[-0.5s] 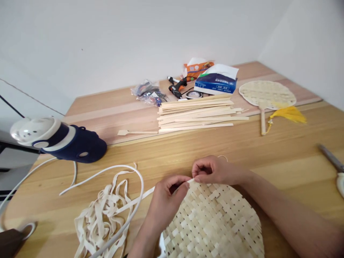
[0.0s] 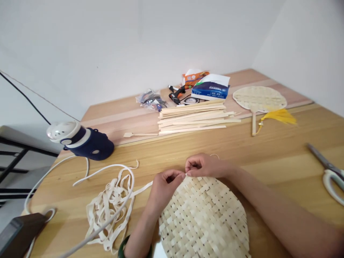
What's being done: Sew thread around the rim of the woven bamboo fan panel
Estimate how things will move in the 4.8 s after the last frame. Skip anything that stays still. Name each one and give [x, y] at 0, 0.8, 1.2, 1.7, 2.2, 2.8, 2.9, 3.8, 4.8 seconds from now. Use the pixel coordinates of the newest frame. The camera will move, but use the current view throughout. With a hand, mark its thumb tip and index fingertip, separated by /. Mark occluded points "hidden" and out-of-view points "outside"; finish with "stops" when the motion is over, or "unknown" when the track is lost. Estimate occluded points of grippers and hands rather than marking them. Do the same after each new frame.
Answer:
round woven bamboo fan panel: [204, 221] [204, 221] [202, 218] [197, 208] [203, 216] [202, 215] [202, 215] [205, 220] [204, 221]
needle with thin beige thread: [214, 155] [217, 157] [220, 154] [223, 151] [221, 153] [207, 145] stops
left hand: [185, 174]/[185, 180] [187, 171]/[185, 176] [186, 172]/[187, 178] [175, 168]/[176, 173] [178, 172]/[178, 176] [181, 173]/[182, 175] [182, 173]/[183, 171] [182, 174]/[184, 175] [183, 173]/[184, 176]
right hand: [187, 176]/[190, 176] [187, 174]/[190, 173] [186, 165]/[186, 169] [229, 120]/[228, 117] [241, 120]/[242, 122] [187, 163]/[185, 167] [186, 166]/[186, 169] [189, 171]/[188, 175] [189, 169]/[191, 171]

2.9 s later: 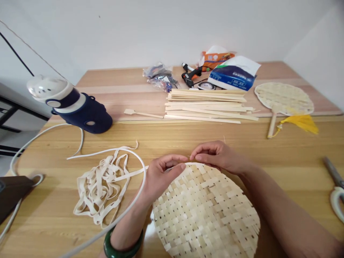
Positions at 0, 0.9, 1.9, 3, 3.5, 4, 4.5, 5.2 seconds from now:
round woven bamboo fan panel: [205, 213] [207, 217] [205, 217] [201, 217] [194, 208] [194, 216] [192, 217] [191, 215]
needle with thin beige thread: [224, 140] [224, 141] [224, 141] [225, 143] [199, 165] hidden hidden [190, 165]
long cream fabric binding tape: [101, 188] [103, 188] [103, 187] [102, 188] [93, 193] [92, 199] [91, 198] [98, 190]
left hand: [188, 164]/[189, 162] [188, 165]/[189, 166] [189, 164]/[188, 167] [188, 165]/[191, 166] [181, 160]/[181, 166] [179, 161]/[180, 166] [181, 161]/[185, 163] [183, 161]/[185, 165]
right hand: [195, 157]/[191, 160] [196, 163]/[192, 166] [196, 161]/[196, 163] [190, 167]/[186, 167] [241, 137]/[234, 140] unknown

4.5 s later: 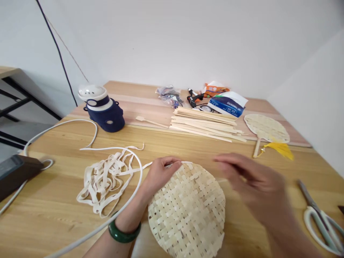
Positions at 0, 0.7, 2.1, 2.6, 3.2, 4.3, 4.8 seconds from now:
round woven bamboo fan panel: [187, 211] [186, 209] [186, 211] [185, 211] [187, 213] [188, 203] [184, 199]
needle with thin beige thread: hidden [189, 167] [187, 168] [188, 169] [187, 168] [211, 162] hidden
long cream fabric binding tape: [105, 181] [112, 175] [113, 175] [114, 175] [113, 175] [113, 176] [111, 178]
left hand: [182, 162]/[185, 166] [183, 163]/[184, 168] [184, 165]/[184, 169] [183, 166]/[184, 170] [185, 166]/[187, 172] [178, 160]/[178, 165] [176, 157]/[175, 162]

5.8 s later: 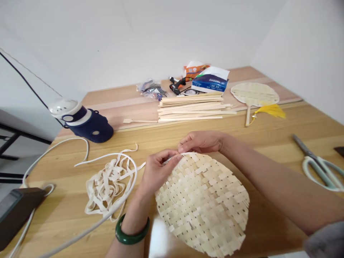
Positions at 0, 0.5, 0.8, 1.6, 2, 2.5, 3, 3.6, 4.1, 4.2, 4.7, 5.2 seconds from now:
round woven bamboo fan panel: [202, 204] [200, 198] [199, 194] [199, 198] [200, 187] [188, 183] [186, 179] [184, 176] [186, 177] stops
needle with thin beige thread: hidden [179, 140] [187, 141] [211, 135] [197, 132] [175, 128] hidden hidden hidden hidden hidden hidden
long cream fabric binding tape: [109, 186] [110, 184] [109, 185] [104, 188] [102, 189] [105, 184] [108, 181] [105, 178] [106, 179] [106, 178] [109, 175] [111, 175]
left hand: [182, 156]/[182, 158] [177, 153]/[177, 157] [175, 151]/[176, 155] [171, 150]/[171, 155] [171, 149]/[171, 154] [168, 146]/[169, 152] [172, 140]/[175, 146] [159, 138]/[167, 145] [159, 143]/[161, 146] [160, 143]/[161, 146] [159, 142]/[161, 145] [164, 144]/[161, 151]
right hand: [179, 153]/[183, 155] [178, 127]/[179, 130] [192, 115]/[199, 118] [231, 109]/[235, 110] [172, 133]/[172, 135] [177, 131]/[177, 134] [178, 145]/[179, 145] [178, 141]/[182, 141] [179, 139]/[181, 139] [179, 139]/[181, 139] [179, 137]/[181, 138] [178, 142]/[180, 142]

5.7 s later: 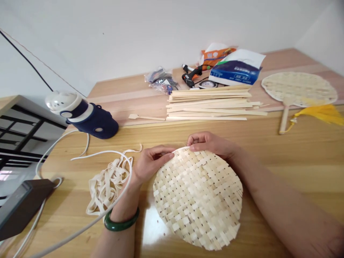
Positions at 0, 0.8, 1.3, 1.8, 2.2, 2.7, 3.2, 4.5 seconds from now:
left hand: [177, 155]/[178, 152] [177, 153]/[178, 155] [173, 153]/[175, 153] [172, 156]/[175, 153] [176, 153]/[174, 155] [177, 153]/[182, 151] [181, 153]/[181, 157] [174, 148]/[177, 158]

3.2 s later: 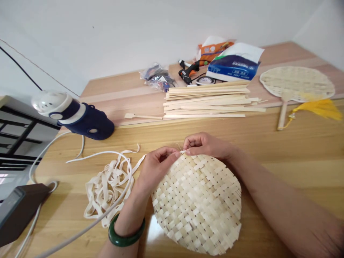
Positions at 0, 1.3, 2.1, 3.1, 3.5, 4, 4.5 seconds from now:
round woven bamboo fan panel: [197, 202] [196, 201] [196, 201] [197, 203] [195, 202] [202, 211] [204, 203]
needle with thin beige thread: [179, 146] hidden [180, 147] [179, 148] [218, 132] [238, 143] hidden
long cream fabric binding tape: [107, 189] [110, 188] [109, 188] [106, 191] [98, 198] [91, 205] [92, 200]
left hand: [179, 153]/[180, 156] [172, 148]/[175, 158] [178, 154]/[179, 153] [181, 155]/[181, 159] [176, 152]/[176, 155] [183, 157]/[182, 164] [178, 154]/[179, 157]
right hand: [185, 155]/[186, 154] [186, 154]/[186, 153] [185, 154]/[186, 154] [185, 155]/[187, 156] [230, 101]/[227, 101] [290, 106]/[288, 108] [181, 150]/[179, 154]

